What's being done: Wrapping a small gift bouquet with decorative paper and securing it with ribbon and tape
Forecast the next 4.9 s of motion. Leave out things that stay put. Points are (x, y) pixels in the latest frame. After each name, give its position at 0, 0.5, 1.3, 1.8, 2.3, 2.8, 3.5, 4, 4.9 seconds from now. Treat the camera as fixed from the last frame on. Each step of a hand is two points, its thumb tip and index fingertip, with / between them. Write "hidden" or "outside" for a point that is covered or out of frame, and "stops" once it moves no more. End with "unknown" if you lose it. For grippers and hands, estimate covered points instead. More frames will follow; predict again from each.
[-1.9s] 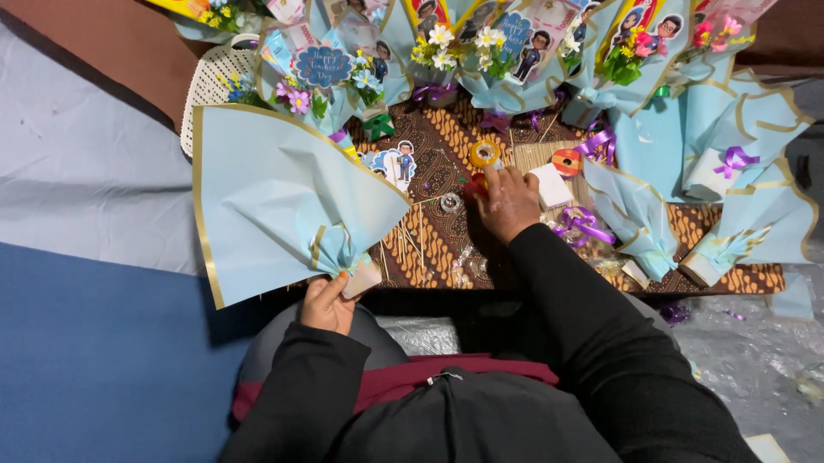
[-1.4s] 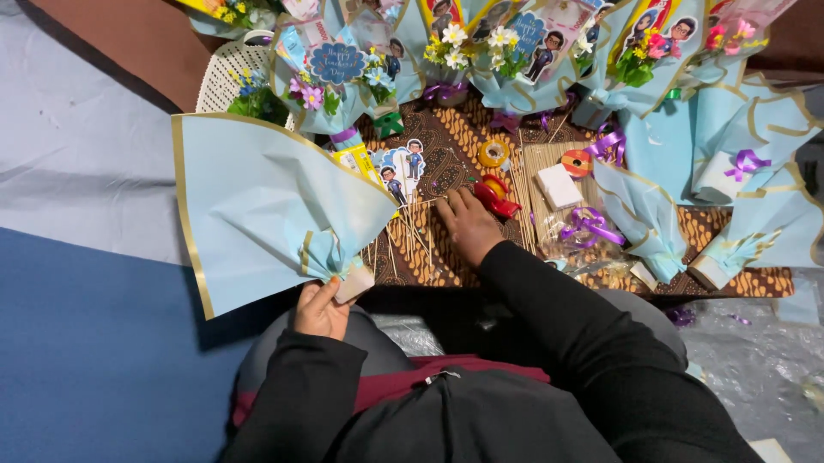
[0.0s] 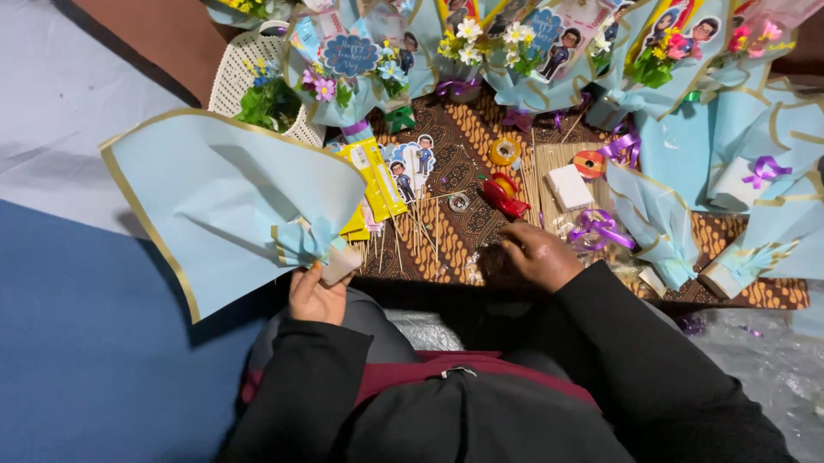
light blue gold-edged paper bouquet wrapper: (245, 206) (237, 214) (414, 235) (472, 265) (481, 264) (438, 224) (450, 229) (444, 223) (346, 188)
left hand: (316, 268)/(317, 246) (308, 272)/(305, 267) (393, 315)/(394, 287) (424, 330)/(429, 301) (420, 327)/(430, 301) (427, 300)/(408, 308) (415, 315)/(421, 288) (414, 313)/(420, 290) (368, 265)/(364, 277)
right hand: (505, 245)/(501, 231) (490, 250)/(485, 232) (495, 230)/(489, 218) (540, 185)/(544, 201) (546, 180)/(550, 198) (519, 211)/(507, 195) (502, 214)/(509, 218) (541, 185)/(526, 178) (435, 263)/(430, 258)

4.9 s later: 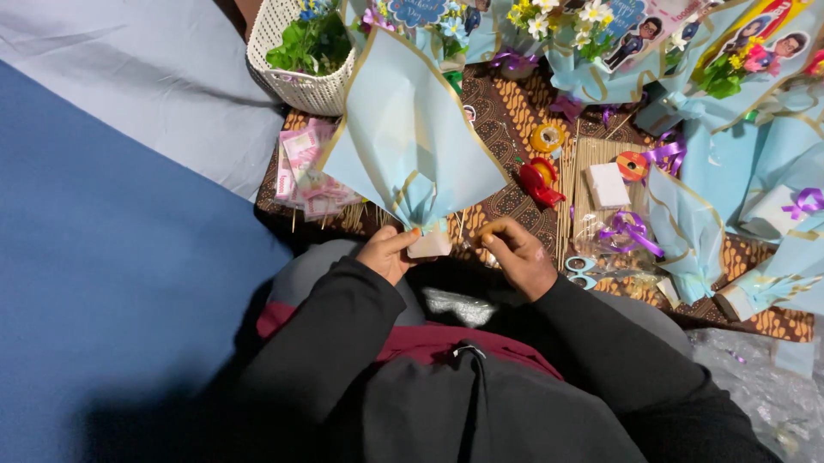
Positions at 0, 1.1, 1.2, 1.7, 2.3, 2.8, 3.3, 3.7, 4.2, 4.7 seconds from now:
light blue gold-edged paper bouquet wrapper: (412, 144) (452, 154) (451, 153) (454, 159) (445, 156) (434, 157) (444, 155) (461, 144) (478, 143) (436, 150)
left hand: (418, 227)/(410, 239) (426, 230)/(417, 235) (418, 232)/(410, 219) (418, 233)/(415, 237) (421, 235)/(421, 220) (422, 238)/(420, 227) (421, 238)/(416, 223) (425, 231)/(426, 224) (460, 258)/(449, 231) (447, 261)/(446, 249)
right hand: (484, 240)/(479, 234) (449, 257)/(479, 278) (454, 260)/(470, 252) (450, 257)/(474, 268) (467, 259)/(464, 246) (459, 262)/(455, 249) (452, 261)/(460, 250) (461, 252)/(468, 242) (463, 247)/(478, 243) (457, 257)/(470, 246)

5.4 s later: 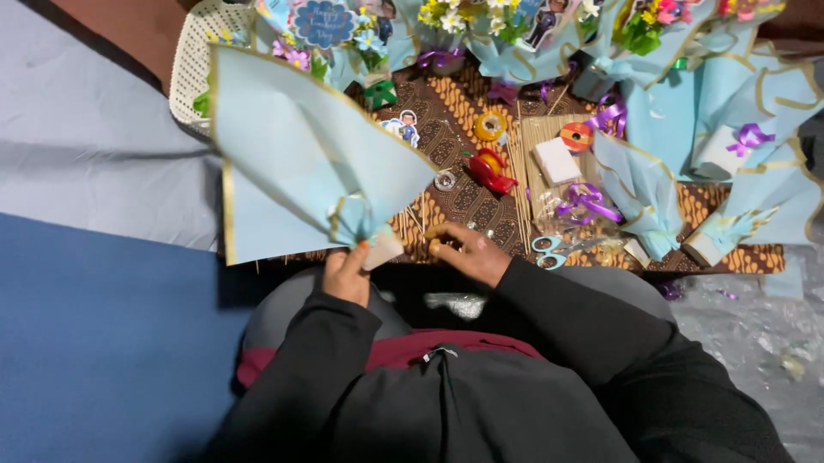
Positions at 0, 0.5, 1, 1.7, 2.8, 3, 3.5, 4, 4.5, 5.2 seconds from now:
light blue gold-edged paper bouquet wrapper: (309, 165) (274, 177) (357, 180) (343, 180) (412, 171) (434, 186) (432, 185) (428, 178) stops
purple ribbon roll on orange spool: (577, 135) (577, 135) (577, 135) (564, 146) (550, 173) (513, 224) (484, 247) (448, 276) (435, 269) (439, 273)
left hand: (365, 248)/(362, 231) (343, 254)/(334, 228) (392, 259)/(389, 266) (371, 261)/(378, 265) (422, 249)/(412, 241) (428, 248)/(407, 235) (415, 253)/(402, 224) (443, 275)/(440, 252) (435, 271)/(431, 251) (438, 274)/(434, 257)
right hand: (433, 252)/(430, 235) (657, 143)/(655, 136) (716, 160)/(711, 154) (600, 160)/(584, 142) (580, 177)/(570, 148) (549, 222)/(528, 204) (475, 274)/(486, 233) (458, 285)/(456, 265) (457, 274)/(460, 265) (460, 274)/(462, 268)

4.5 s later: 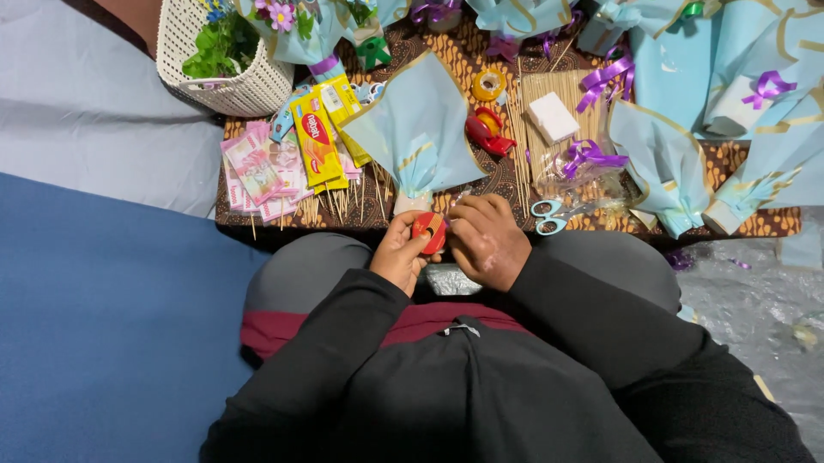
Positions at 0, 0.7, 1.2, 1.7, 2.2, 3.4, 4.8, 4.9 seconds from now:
light blue gold-edged paper bouquet wrapper: (416, 132) (416, 132) (416, 132) (416, 132) (416, 132) (412, 129) (456, 123) (460, 116)
purple ribbon roll on orange spool: (429, 233) (433, 237) (440, 258) (438, 275) (427, 268) (395, 233) (400, 229) (402, 228)
left hand: (428, 234)/(424, 214) (431, 237)/(428, 220) (433, 252)/(442, 232) (451, 253)/(460, 260) (443, 249)/(447, 248) (394, 212)/(395, 204) (386, 200)/(391, 197) (390, 204)/(391, 197)
right hand: (448, 234)/(450, 225) (451, 235)/(453, 228) (480, 226)/(476, 226) (474, 239)/(469, 243) (482, 213)/(476, 216) (422, 211)/(436, 203) (433, 210)/(444, 215) (436, 209)/(450, 215)

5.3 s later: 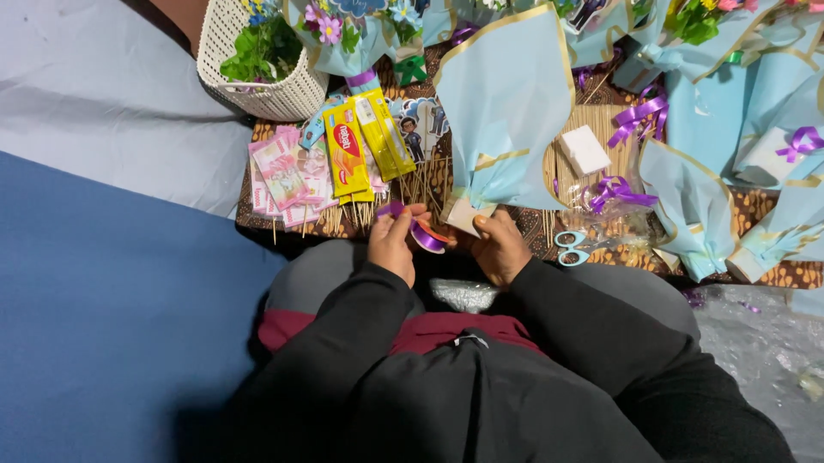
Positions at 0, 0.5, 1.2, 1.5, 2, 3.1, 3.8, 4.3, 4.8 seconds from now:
light blue gold-edged paper bouquet wrapper: (503, 121) (513, 116) (448, 128) (450, 121) (448, 131) (420, 148) (409, 148) (441, 159) (444, 153)
purple ribbon roll on orange spool: (430, 237) (441, 240) hidden hidden hidden (457, 220) (483, 202) (470, 214) (466, 212)
left hand: (404, 210)/(412, 208) (421, 218)/(431, 215) (419, 256)/(416, 239) (420, 205)/(417, 211) (409, 210)/(424, 204) (416, 219)/(412, 205) (414, 216)/(405, 199) (429, 222)/(411, 205) (414, 224)/(414, 218)
right hand: (477, 220)/(478, 214) (485, 216)/(489, 209) (432, 245)/(441, 237) (436, 234)/(452, 228) (463, 225)/(470, 217) (461, 231)/(455, 200) (478, 207)/(486, 189) (467, 224)/(473, 206) (464, 224)/(469, 205)

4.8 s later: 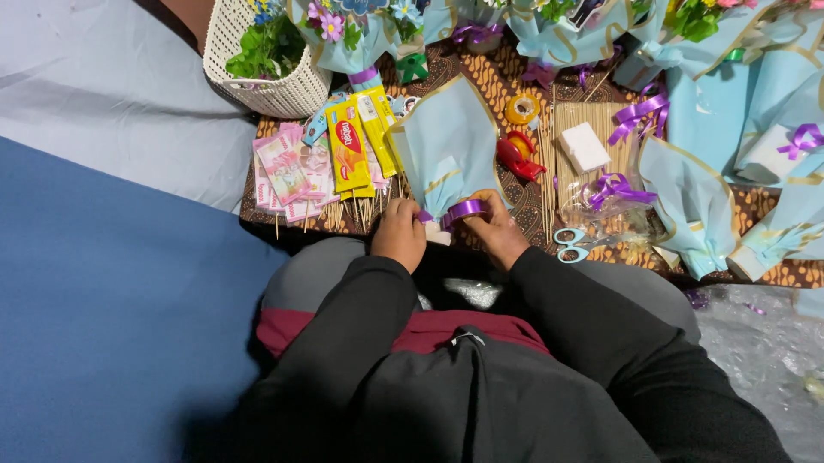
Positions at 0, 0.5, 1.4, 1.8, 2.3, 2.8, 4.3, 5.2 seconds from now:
purple ribbon roll on orange spool: (469, 210) (471, 206) (465, 211) (467, 210) (472, 204) (478, 199) (486, 197) (470, 194)
left hand: (417, 222)/(417, 215) (413, 210)/(411, 209) (438, 218)/(440, 216) (439, 221)/(445, 209) (429, 231)/(440, 218) (450, 248)/(454, 236) (437, 234)/(450, 214) (444, 242)/(455, 217)
right hand: (467, 221)/(472, 202) (468, 216)/(475, 199) (465, 222)/(470, 202) (465, 221)/(471, 203) (468, 215)/(476, 196) (471, 212)/(479, 193) (480, 208)/(491, 189) (467, 207)/(473, 189)

